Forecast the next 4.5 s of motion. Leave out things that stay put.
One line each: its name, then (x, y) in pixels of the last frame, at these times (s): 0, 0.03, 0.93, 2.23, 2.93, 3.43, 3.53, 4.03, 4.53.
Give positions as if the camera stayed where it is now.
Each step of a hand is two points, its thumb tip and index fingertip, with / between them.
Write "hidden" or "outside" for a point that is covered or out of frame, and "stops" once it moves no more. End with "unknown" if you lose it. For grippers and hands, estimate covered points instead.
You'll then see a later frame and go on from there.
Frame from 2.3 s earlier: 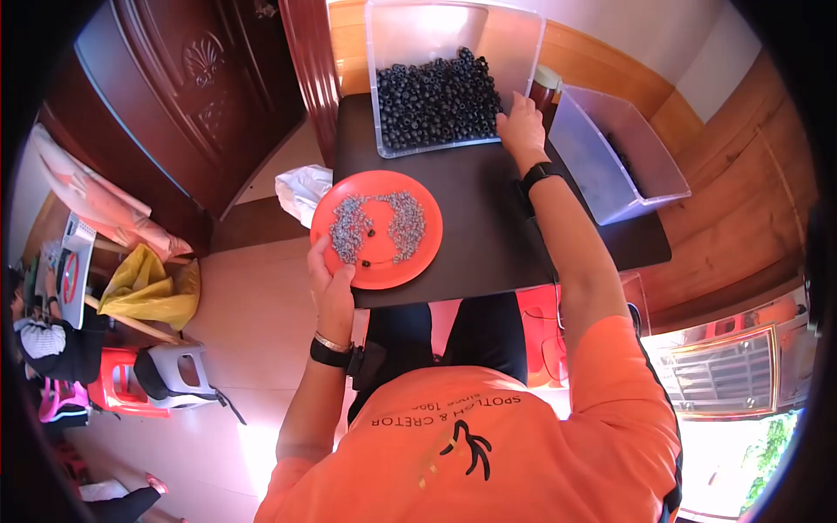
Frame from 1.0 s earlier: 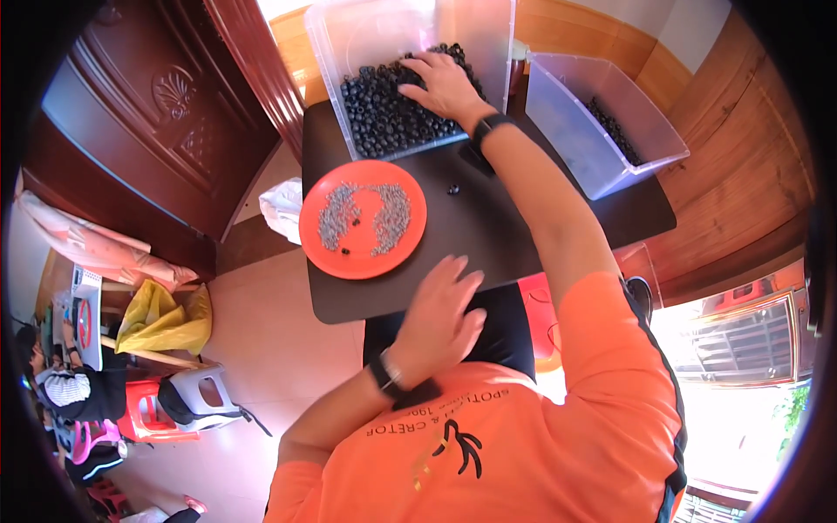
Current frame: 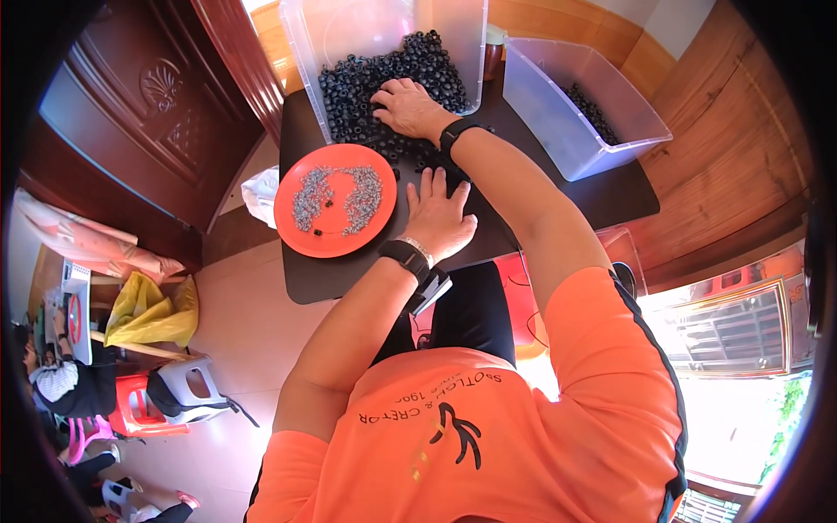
pile of black plastic beads: (390, 101) (391, 102) (399, 104) (392, 99) (387, 97) (404, 117) stops
black plastic bead shell: hidden hidden hidden hidden hidden hidden hidden (482, 180) (431, 214)
left hand: (468, 219)/(461, 182) (467, 218)/(461, 182) (466, 213)/(457, 179) (449, 134)/(428, 108) (435, 93)/(423, 89) (270, 222)/(311, 202) (275, 261)/(309, 248) (342, 274)/(369, 271) (394, 245)/(420, 248)
right hand: (377, 114)/(375, 99) (377, 114)/(376, 100) (456, 96)/(456, 87) (457, 143)/(458, 119) (484, 135)/(481, 116) (482, 196)/(482, 185) (477, 198)/(478, 185) (481, 191)/(487, 181) (436, 223)/(429, 214)

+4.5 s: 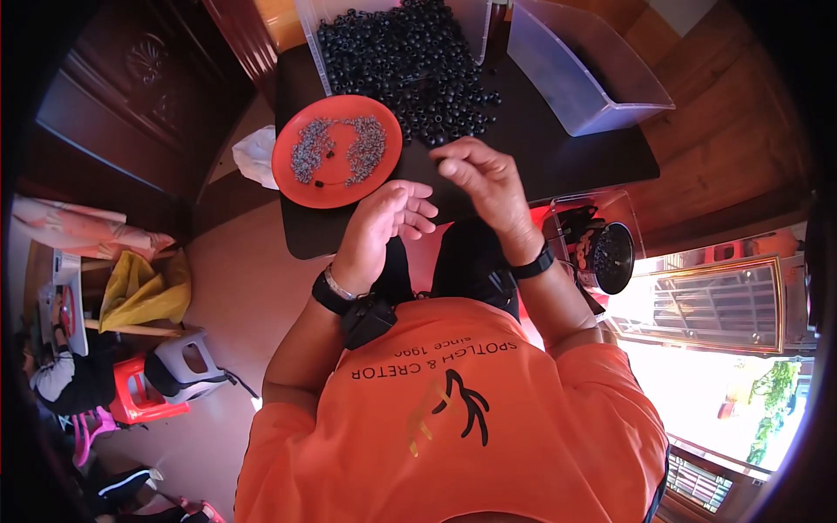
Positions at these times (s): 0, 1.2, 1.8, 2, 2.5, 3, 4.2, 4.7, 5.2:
black plastic bead shell: (437, 158) (358, 227) (338, 238) (332, 232) (319, 216) (338, 154) (328, 160) (327, 164) (326, 143)
left hand: (399, 189)/(425, 194) (345, 230)/(362, 231) (326, 240)/(343, 241) (320, 237)/(339, 237) (306, 220)/(325, 218) (335, 158)/(330, 153) (323, 166)/(326, 160) (326, 168)/(326, 163) (319, 145)/(324, 148)
right hand: (442, 167)/(434, 158) (381, 175)/(371, 166) (355, 165)/(354, 164) (356, 166)/(356, 166) (340, 149)/(337, 147) (332, 135)/(329, 134) (335, 120)/(337, 137) (321, 143)/(329, 158) (353, 165)/(350, 161)

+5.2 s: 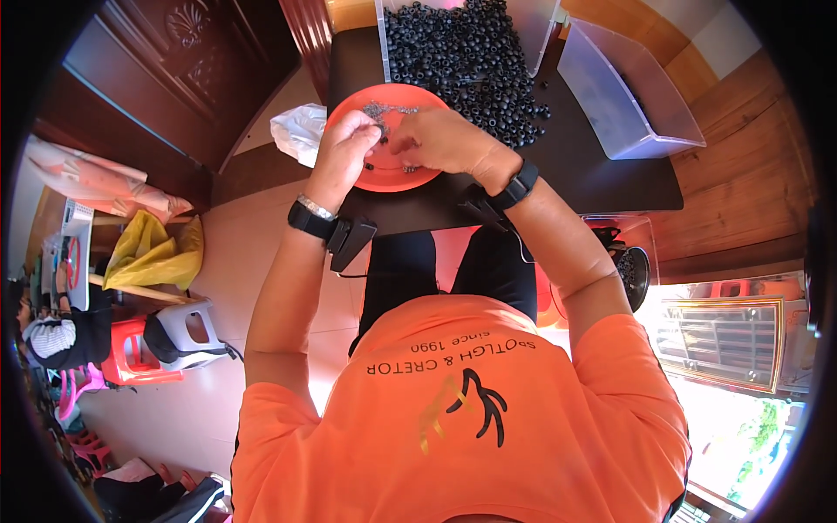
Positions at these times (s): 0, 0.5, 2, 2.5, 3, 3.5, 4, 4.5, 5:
black plastic bead shell: (381, 128) (361, 127) (370, 122) (377, 134) (390, 156) (407, 208) (385, 221) (366, 221) (403, 190)
small black plastic insert: (369, 166) (369, 166) (369, 166) (369, 166) (369, 166) (369, 166) (369, 166) (389, 168) (418, 172)
tiny metal spring: hidden (390, 135) (376, 119) (380, 128) (390, 155) hidden hidden hidden hidden
left hand: (375, 128)/(377, 132) (354, 126)/(361, 124) (356, 121)/(368, 120) (363, 135)/(376, 133) (372, 155)/(387, 144) (384, 206)/(411, 202) (373, 223)/(395, 223) (353, 222)/(375, 219) (387, 193)/(408, 193)
right hand: (405, 154)/(402, 149) (405, 145)/(401, 140) (382, 130)/(383, 129) (398, 128)/(390, 120) (397, 168)/(390, 143) (415, 221)/(397, 202) (393, 175)/(381, 167) (376, 162)/(375, 158) (427, 174)/(418, 159)

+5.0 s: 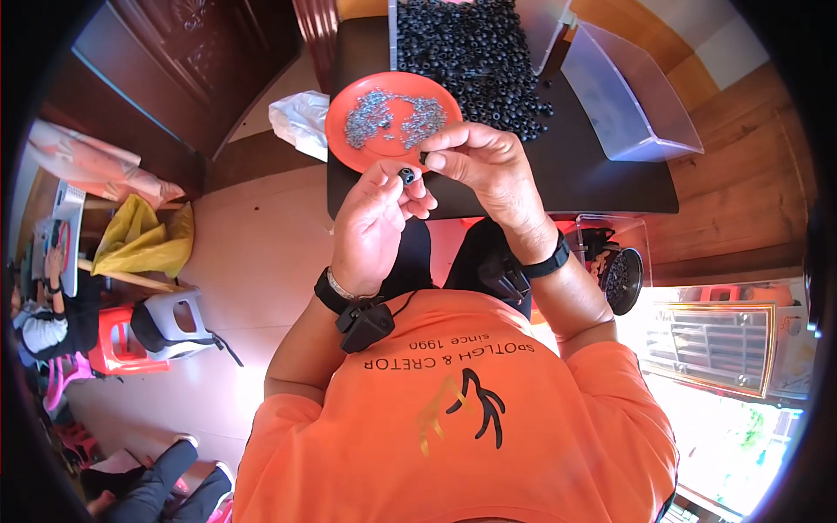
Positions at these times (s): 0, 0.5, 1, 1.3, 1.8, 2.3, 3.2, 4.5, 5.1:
black plastic bead shell: (407, 175) (439, 185) (442, 187) (446, 189) (449, 193) (451, 199) (442, 195) (471, 171) hidden
small black plastic insert: (424, 157) (447, 172) (445, 180) (449, 183) hidden hidden hidden hidden hidden
left hand: (390, 177)/(411, 178) (421, 182)/(443, 181) (425, 180)/(447, 181) (430, 183)/(450, 184) (434, 186)/(457, 183) (435, 191)/(454, 198) (424, 192)/(446, 185) (419, 190)/(444, 193) (352, 194)/(376, 195)
right hand: (432, 160)/(424, 144) (459, 175)/(452, 165) (451, 201)/(447, 174) (446, 207)/(451, 177) (450, 207)/(457, 182) (455, 206)/(460, 189) (439, 208)/(450, 185) (479, 185)/(486, 155) (491, 84)/(486, 78)

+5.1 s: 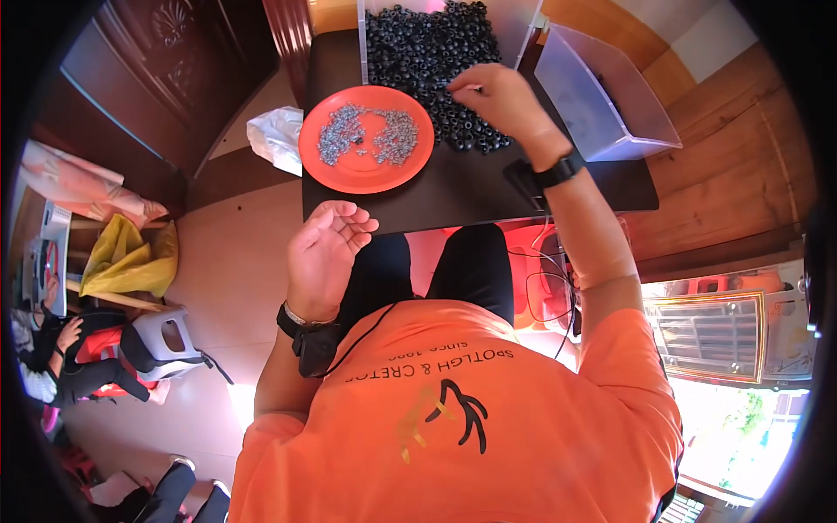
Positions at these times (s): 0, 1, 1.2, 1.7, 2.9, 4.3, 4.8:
black plastic bead shell: hidden hidden hidden hidden (373, 227) (355, 232) (327, 229)
left hand: (325, 212)/(348, 211) (321, 221)/(337, 219) (317, 222)/(336, 220) (325, 225)/(343, 223) (354, 225)/(376, 224) (341, 235)/(363, 227) (315, 232)/(333, 231)
right hand: (461, 93)/(455, 88) (453, 108)/(449, 104) (454, 99)/(451, 96) (466, 95)/(464, 87) (381, 238)/(371, 214) (379, 229)/(378, 208) (372, 148)/(366, 146)

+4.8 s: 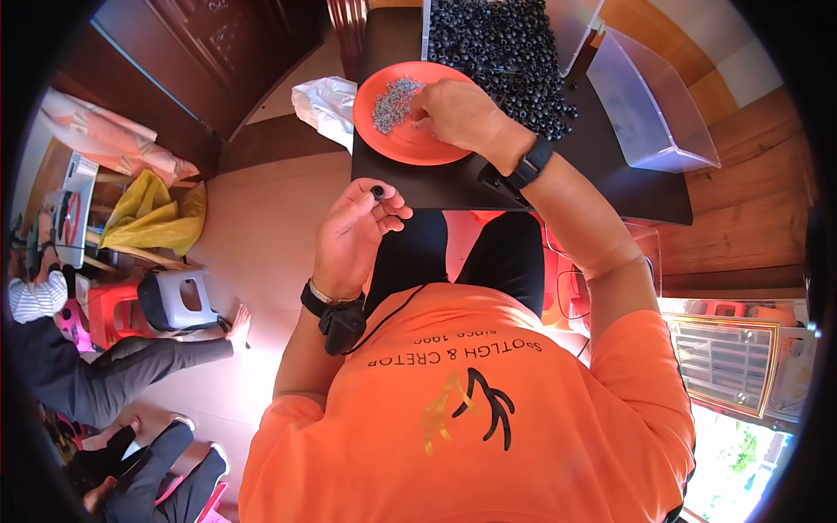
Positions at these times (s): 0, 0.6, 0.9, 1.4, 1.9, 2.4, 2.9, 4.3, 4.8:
black plastic bead shell: (378, 192) (355, 190) (361, 187) (359, 188) (377, 139) (416, 122) (431, 134) (405, 183) (414, 176)
small black plastic insert: (417, 112) (417, 112) (417, 112) (417, 112) (417, 112) hidden hidden hidden (446, 96)
tiny metal spring: hidden hidden hidden hidden (419, 92) (420, 114) (433, 129) hidden hidden
left hand: (365, 194)/(384, 194) (345, 194)/(363, 191) (352, 190)/(369, 189) (348, 191)/(366, 188) (363, 143)/(384, 138) (397, 124)/(422, 117) (414, 134)/(430, 131) (391, 184)/(415, 183) (397, 175)/(423, 175)
right hand: (426, 121)/(420, 118) (431, 124)/(412, 122) (434, 108)/(427, 105) (416, 128)/(414, 125) (427, 90)/(425, 97) (433, 112)/(419, 112) (446, 133)/(435, 118) (433, 110)/(430, 107) (454, 94)/(435, 94)

